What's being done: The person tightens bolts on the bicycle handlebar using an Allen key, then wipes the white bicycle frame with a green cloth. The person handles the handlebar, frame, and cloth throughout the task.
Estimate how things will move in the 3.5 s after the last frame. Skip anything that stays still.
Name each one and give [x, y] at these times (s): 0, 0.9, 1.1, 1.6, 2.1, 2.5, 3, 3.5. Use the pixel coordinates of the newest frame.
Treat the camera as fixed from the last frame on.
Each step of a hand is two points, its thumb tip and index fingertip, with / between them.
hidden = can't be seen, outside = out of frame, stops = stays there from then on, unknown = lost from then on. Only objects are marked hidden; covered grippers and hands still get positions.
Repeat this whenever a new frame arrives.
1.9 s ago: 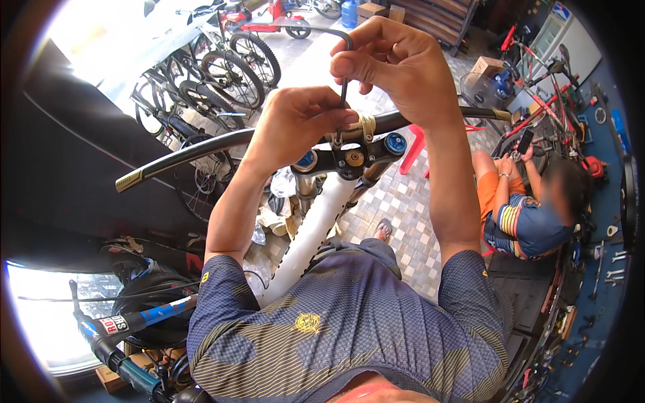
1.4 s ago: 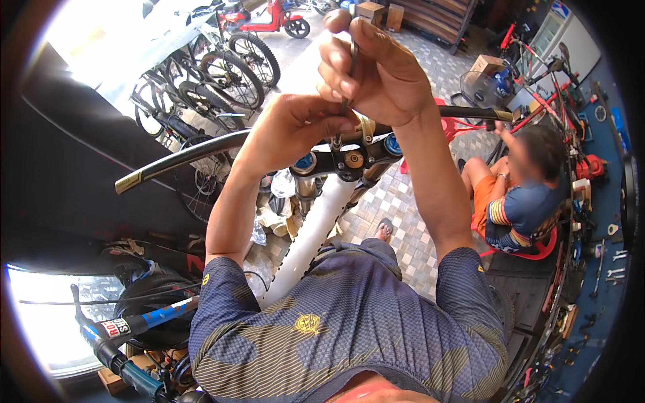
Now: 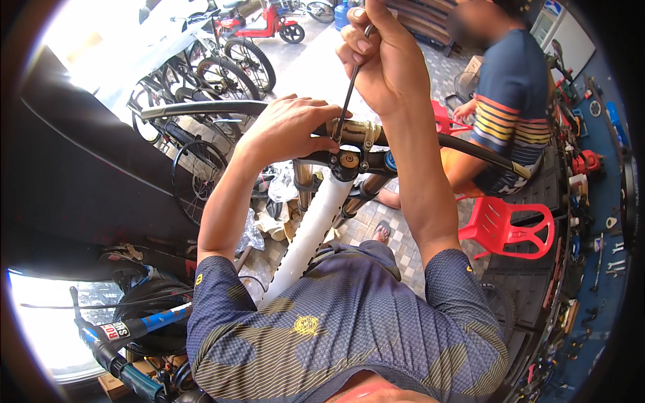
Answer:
L-shaped Allen key: [354, 79] [351, 104] [356, 96] [358, 94] [359, 98] [349, 90] [352, 91] [371, 102]
left hand: [333, 146]/[349, 113] [334, 148]/[344, 112] [336, 148]/[347, 112] [333, 147]/[340, 114] [334, 148]/[343, 113] [332, 148]/[342, 113] [321, 139]/[342, 115] [323, 137]/[345, 113]
right hand: outside/[359, 8] [323, 18]/[330, 3] [359, 7]/[351, 31] [358, 49]/[339, 43] [349, 17]/[322, 20] [387, 25]/[372, 23] [364, 79]/[315, 43] [374, 28]/[337, 31]

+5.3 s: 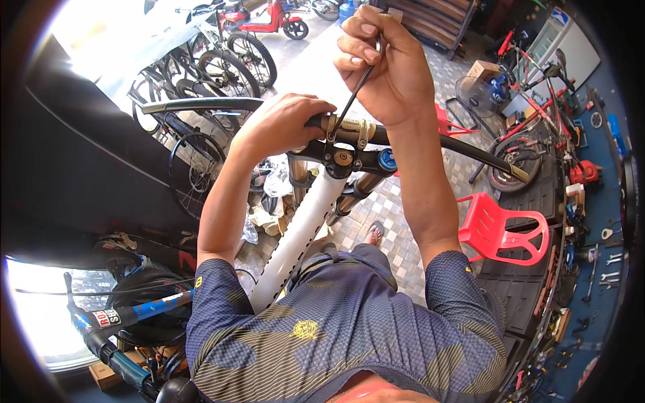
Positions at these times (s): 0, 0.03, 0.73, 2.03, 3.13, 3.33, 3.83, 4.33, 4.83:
L-shaped Allen key: [363, 81] [362, 81] [337, 81] [350, 79] [358, 85] [409, 14] [392, 98] [387, 96] [394, 98]
left hand: [320, 135]/[331, 109] [319, 135]/[331, 109] [319, 134]/[328, 112] [318, 136]/[328, 114] [317, 136]/[328, 112] [319, 136]/[329, 110] [376, 123]/[380, 104] [384, 122]/[381, 119] [382, 130]/[374, 130]
right hand: [378, 7]/[371, 29] [380, 5]/[367, 28] [341, 50]/[310, 34] [320, 53]/[307, 47] [336, 17]/[325, 26] [415, 8]/[398, 3] [399, 52]/[378, 67] [363, 24]/[363, 6] [396, 23]/[376, 30]

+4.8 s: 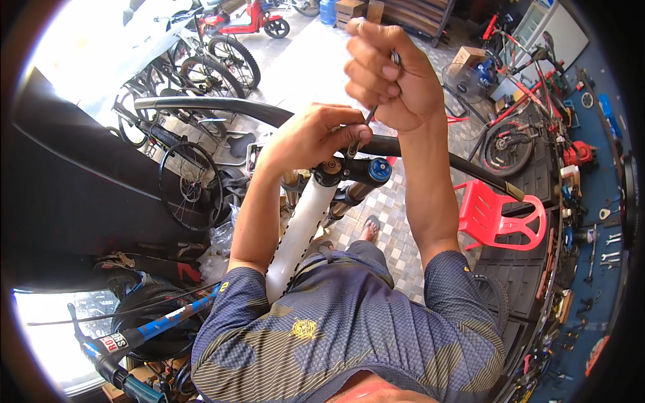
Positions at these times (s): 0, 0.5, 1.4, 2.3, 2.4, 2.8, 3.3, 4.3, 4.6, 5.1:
L-shaped Allen key: [377, 104] [372, 94] [365, 94] [373, 106] [381, 104] [387, 118] [387, 85] [323, 110] [318, 110] [327, 116]
left hand: [367, 135]/[360, 135] [370, 130]/[365, 130] [355, 134]/[357, 129] [357, 141]/[359, 135] [359, 142]/[361, 136] [362, 145]/[362, 138] [360, 139]/[362, 134] [322, 132]/[326, 124] [320, 128]/[320, 123] [326, 139]/[322, 131]
right hand: [374, 20]/[353, 30] [366, 41]/[343, 38] [389, 32]/[379, 27] [330, 30]/[334, 5] [360, 32]/[309, 41] [360, 46]/[349, 48] [397, 29]/[353, 27] [290, 74]/[275, 70] [290, 81]/[276, 77] [289, 64]/[278, 37]

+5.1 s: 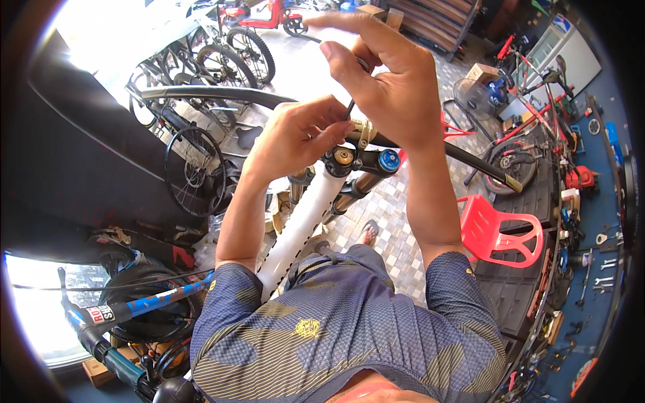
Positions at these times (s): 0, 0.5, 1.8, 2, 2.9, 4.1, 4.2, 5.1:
L-shaped Allen key: [354, 101] [337, 89] [347, 103] [344, 91] [431, 121] [395, 95] [408, 95] [402, 119]
left hand: [345, 127]/[342, 121] [339, 125]/[343, 124] [324, 126]/[324, 103] [327, 124]/[326, 100] [385, 151]/[386, 137] [381, 137]/[379, 125] [385, 139]/[381, 130] [345, 125]/[326, 98]
right hand: [326, 49]/[318, 24] [367, 55]/[363, 42] [340, 126]/[339, 90] [331, 107]/[333, 84] [436, 69]/[427, 114] [425, 63]/[355, 64] [435, 60]/[354, 62] [401, 66]/[390, 70]

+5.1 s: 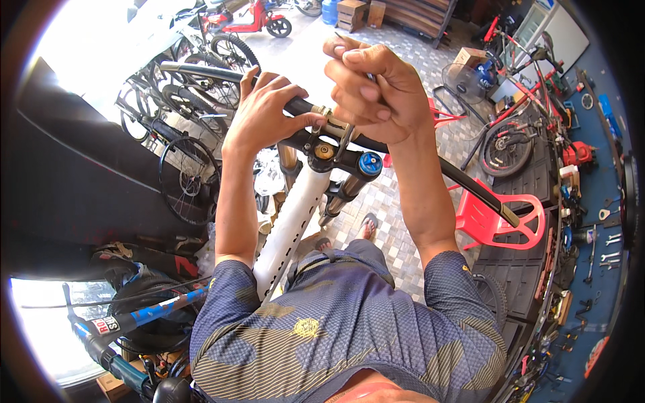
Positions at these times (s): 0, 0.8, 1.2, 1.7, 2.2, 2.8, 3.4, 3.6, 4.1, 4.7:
L-shaped Allen key: [363, 106] [380, 94] [428, 105] [520, 107] [499, 177] [465, 208] [394, 178] [385, 175] [380, 185] [387, 187]
black handlebar with gold center: [335, 126] [330, 125] [329, 122] [321, 117] [317, 112] [323, 115] [319, 116] [318, 126] [321, 131] [323, 123]
left hand: [321, 121]/[300, 96] [323, 123]/[287, 103] [270, 94]/[240, 90] [230, 114]/[198, 104] [231, 114]/[198, 105] [228, 114]/[201, 100] [225, 119]/[239, 134] [217, 103]/[245, 109] [207, 96]/[224, 122] [198, 99]/[222, 119]
right hand: [355, 52]/[342, 58] [384, 34]/[341, 74] [535, 59]/[475, 32] [494, 106]/[506, 88] [488, 174]/[492, 160] [441, 180]/[450, 169] [362, 173]/[381, 146] [354, 169]/[368, 141] [343, 186]/[348, 145] [348, 191]/[352, 151]

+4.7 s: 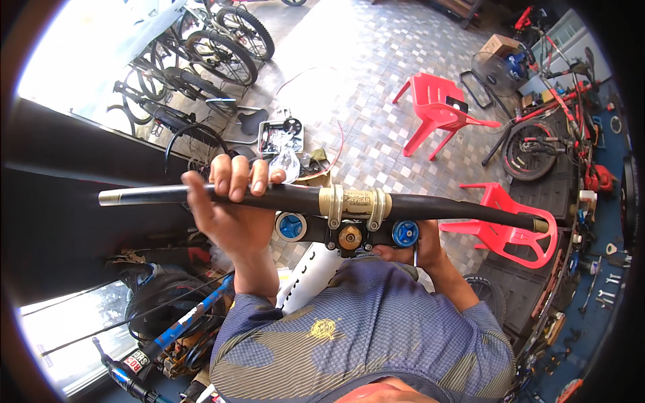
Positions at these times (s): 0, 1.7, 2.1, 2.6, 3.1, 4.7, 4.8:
L-shaped Allen key: [415, 258] [414, 264] [416, 260] [417, 256] [419, 254] [420, 244] [420, 245]
left hand: [183, 171]/[221, 198] [163, 160]/[187, 196] [166, 164]/[192, 197] [191, 221]/[226, 215] [210, 170]/[230, 210] [253, 223]/[246, 219] [254, 222]/[247, 217]

